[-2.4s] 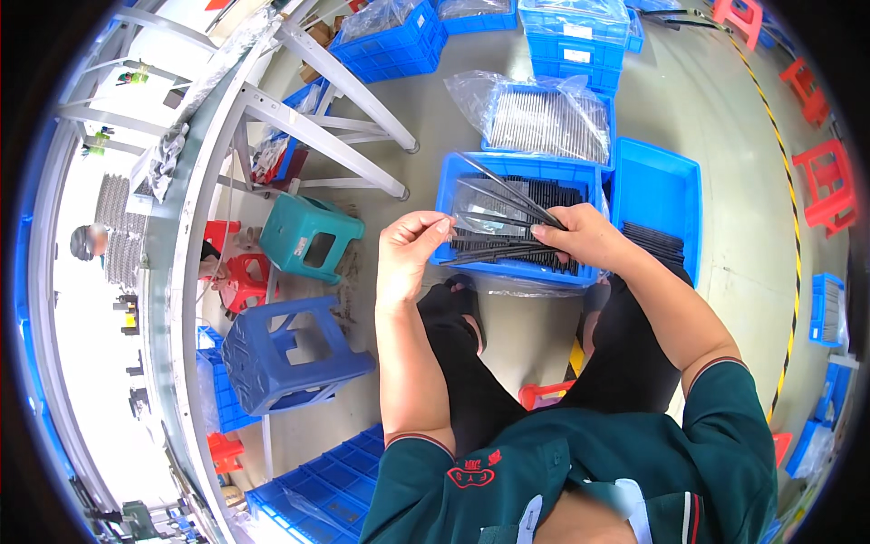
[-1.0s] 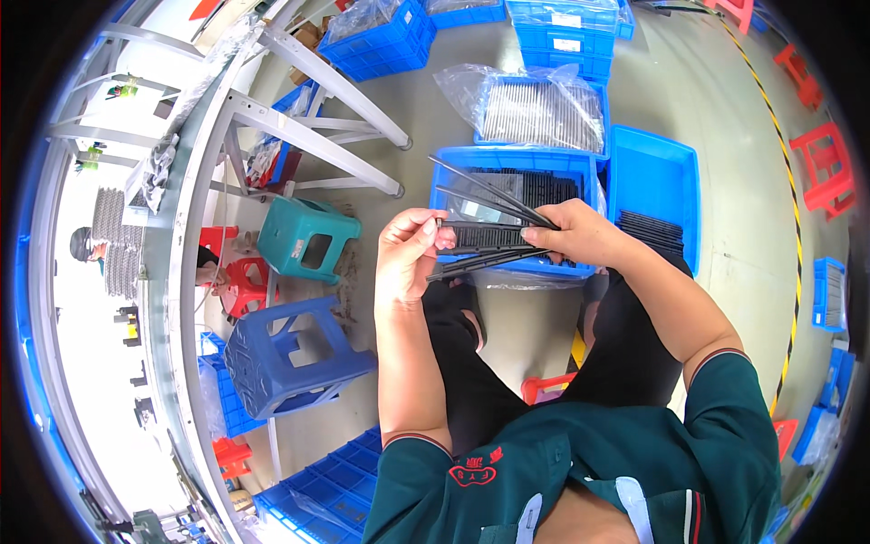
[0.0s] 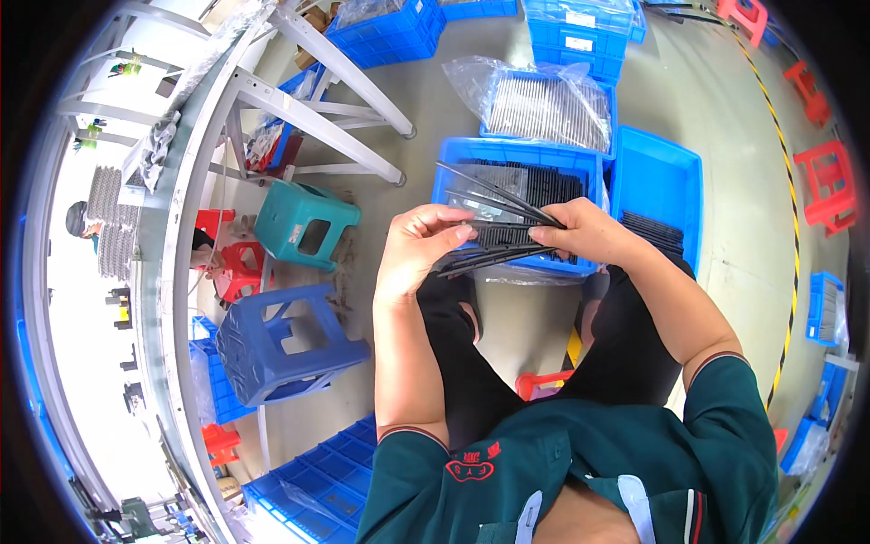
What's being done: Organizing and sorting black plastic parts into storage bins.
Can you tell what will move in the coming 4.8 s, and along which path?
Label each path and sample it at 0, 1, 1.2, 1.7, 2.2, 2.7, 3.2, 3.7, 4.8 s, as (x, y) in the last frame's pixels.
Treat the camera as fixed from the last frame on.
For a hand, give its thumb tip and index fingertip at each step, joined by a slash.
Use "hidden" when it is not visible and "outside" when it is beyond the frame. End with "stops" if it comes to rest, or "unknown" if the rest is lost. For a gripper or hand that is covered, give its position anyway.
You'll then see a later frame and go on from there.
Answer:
bundle of black plastic rods: (523, 226) (525, 242) (525, 241) (523, 256) (525, 255) (508, 245) (526, 237) (637, 195) (651, 239)
left hand: (466, 231)/(466, 216) (458, 222)/(459, 210) (457, 220)/(458, 210) (428, 216)/(432, 206) (447, 221)/(446, 209) (390, 183)/(413, 188) (459, 161)/(472, 179) (455, 183)/(466, 201) (471, 195)/(480, 212)
right hand: (534, 233)/(552, 243) (534, 250)/(552, 257) (535, 250)/(554, 259) (538, 261)/(555, 266) (539, 263)/(556, 270) (529, 283)/(535, 276) (494, 253)/(515, 248) (629, 205)/(638, 202) (658, 257)/(658, 249)

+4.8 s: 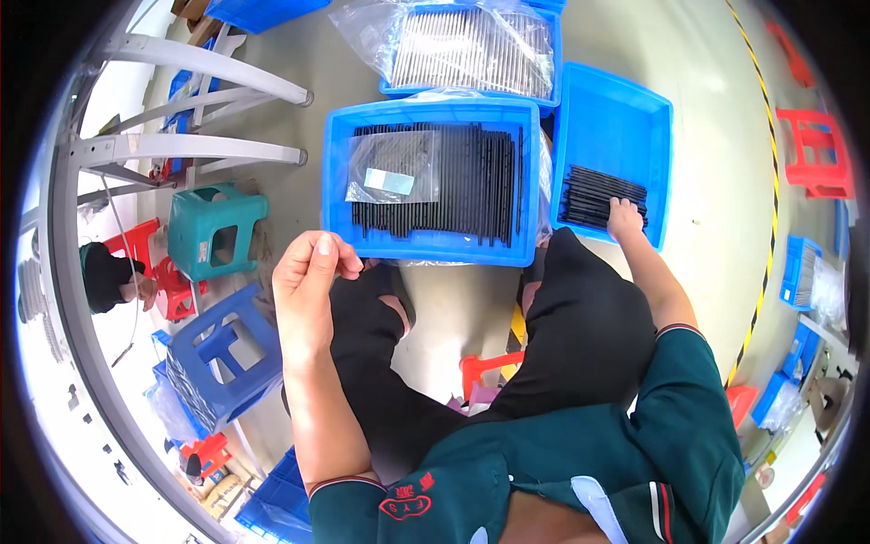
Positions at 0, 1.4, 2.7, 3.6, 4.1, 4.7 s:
bundle of black plastic rods: hidden hidden hidden (501, 174) (489, 193) (476, 184)
left hand: (326, 237)/(346, 253) (284, 257)/(311, 270) (268, 260)/(294, 274) (278, 243)/(306, 261) (278, 237)/(307, 256) (284, 238)/(311, 258)
right hand: (615, 216)/(615, 205) (501, 186)/(529, 164) (510, 180)/(531, 162) (480, 176)/(494, 180) (471, 191)/(478, 203) (462, 198)/(472, 201)

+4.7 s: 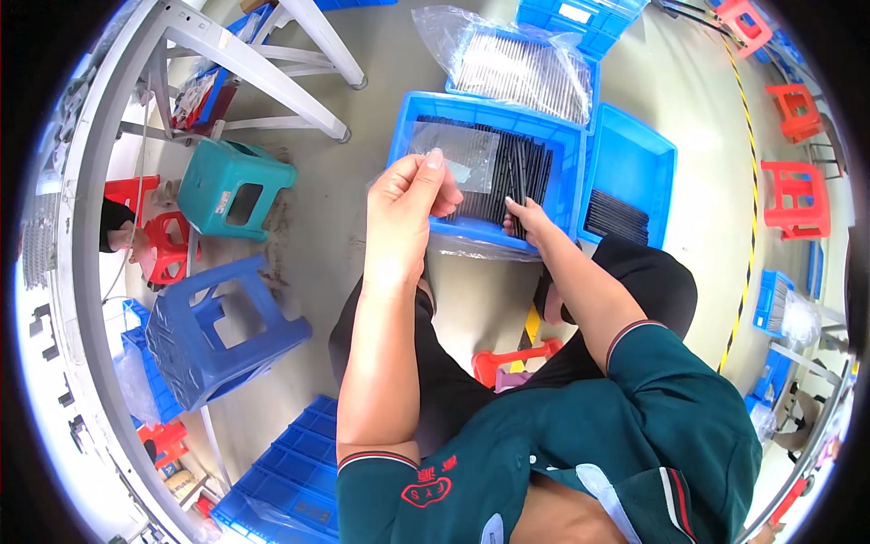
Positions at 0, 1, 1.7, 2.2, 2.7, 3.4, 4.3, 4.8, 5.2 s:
bundle of black plastic rods: (519, 188) (548, 148) (524, 164) (518, 162) (529, 163) (519, 177) (519, 175) (523, 207) (522, 211)
left hand: (437, 154)/(452, 181) (370, 135)/(390, 135) (374, 141)/(393, 126) (381, 141)/(390, 128) (406, 138)/(415, 134) (396, 144)/(403, 139) (382, 152)/(385, 143) (399, 162)/(411, 158) (428, 174)/(429, 164)
right hand: (506, 198)/(512, 203) (556, 185)/(560, 193) (536, 200)/(544, 203) (532, 201)/(539, 197) (541, 191)/(544, 185) (542, 202)/(551, 195) (547, 200)/(554, 196) (550, 229)/(553, 240) (552, 229)/(558, 241)

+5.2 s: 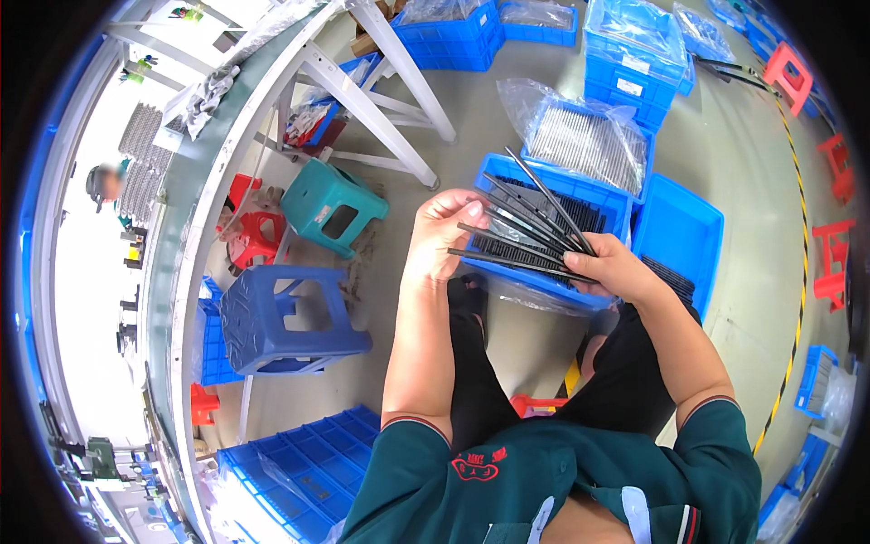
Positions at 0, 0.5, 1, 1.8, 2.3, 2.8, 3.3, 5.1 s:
bundle of black plastic rods: (544, 241) (542, 237) (542, 236) (541, 237) (542, 236) (540, 242) (543, 243) (549, 259)
left hand: (479, 206)/(481, 200) (464, 197)/(467, 194) (471, 202)/(474, 198) (467, 208)/(481, 208) (484, 215)/(484, 206) (464, 204)/(465, 195) (475, 218)/(474, 206) (477, 176)/(491, 185)
right hand: (567, 258)/(573, 270) (563, 253)/(575, 271) (564, 251)/(578, 263) (565, 251)/(578, 259) (567, 250)/(579, 259) (565, 257)/(578, 261) (564, 260)/(580, 261) (569, 292)/(579, 273)

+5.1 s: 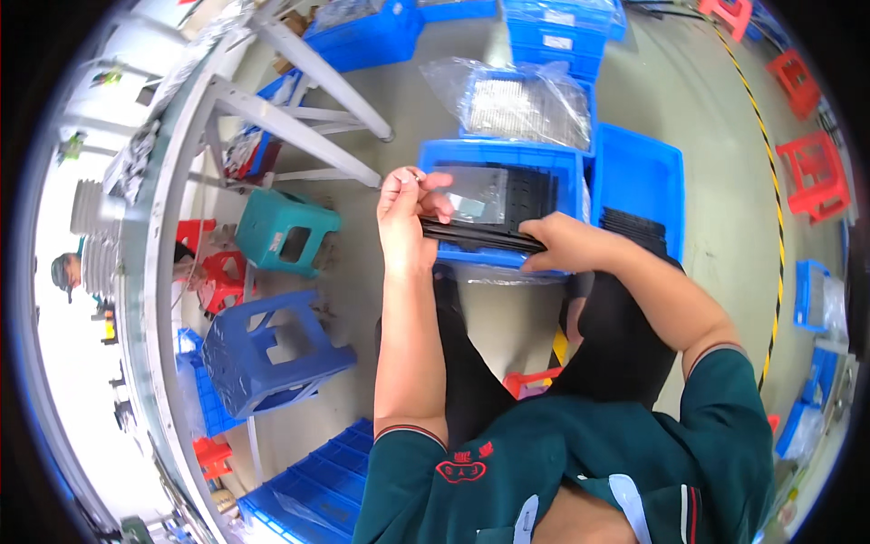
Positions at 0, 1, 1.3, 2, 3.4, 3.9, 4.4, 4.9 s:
bundle of black plastic rods: (495, 238) (631, 221) (629, 226) hidden hidden hidden hidden hidden
bundle of black plastic rods: hidden hidden hidden hidden (550, 206) (578, 181) (573, 193) (556, 189)
left hand: (398, 172)/(415, 178) (428, 194)/(439, 204) (431, 191)/(443, 201) (416, 202)/(431, 210) (385, 207)/(401, 214) (393, 187)/(409, 195) (393, 180)/(411, 189) (387, 173)/(402, 181)
right hand: (525, 266)/(532, 243) (615, 220)/(622, 214) (627, 227)/(629, 220) (634, 218)/(633, 216) (545, 219)/(548, 221) (581, 196)/(583, 191) (589, 200)/(590, 193) (567, 198)/(585, 194)

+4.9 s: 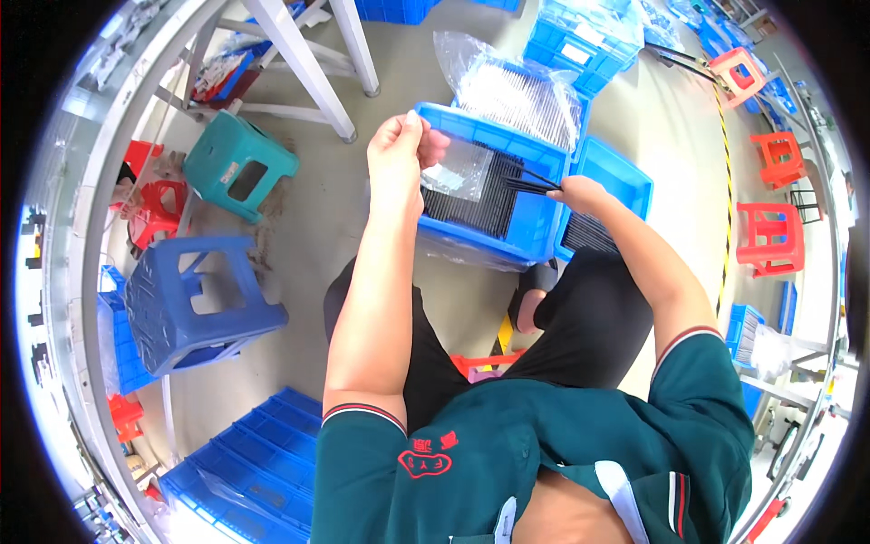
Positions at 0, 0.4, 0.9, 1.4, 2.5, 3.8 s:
bundle of black plastic rods: (544, 186) (554, 139) (537, 156) (535, 169) (537, 165) (524, 178)
left hand: (416, 115)/(428, 128) (412, 120)/(423, 135) (406, 121)/(420, 132) (425, 136)/(441, 145) (438, 145)/(436, 141) (433, 151)/(438, 145)
right hand: (553, 197)/(569, 198) (565, 167)/(561, 186) (544, 186)/(550, 196) (548, 196)/(556, 201) (545, 193)/(552, 196) (537, 198)/(548, 196)

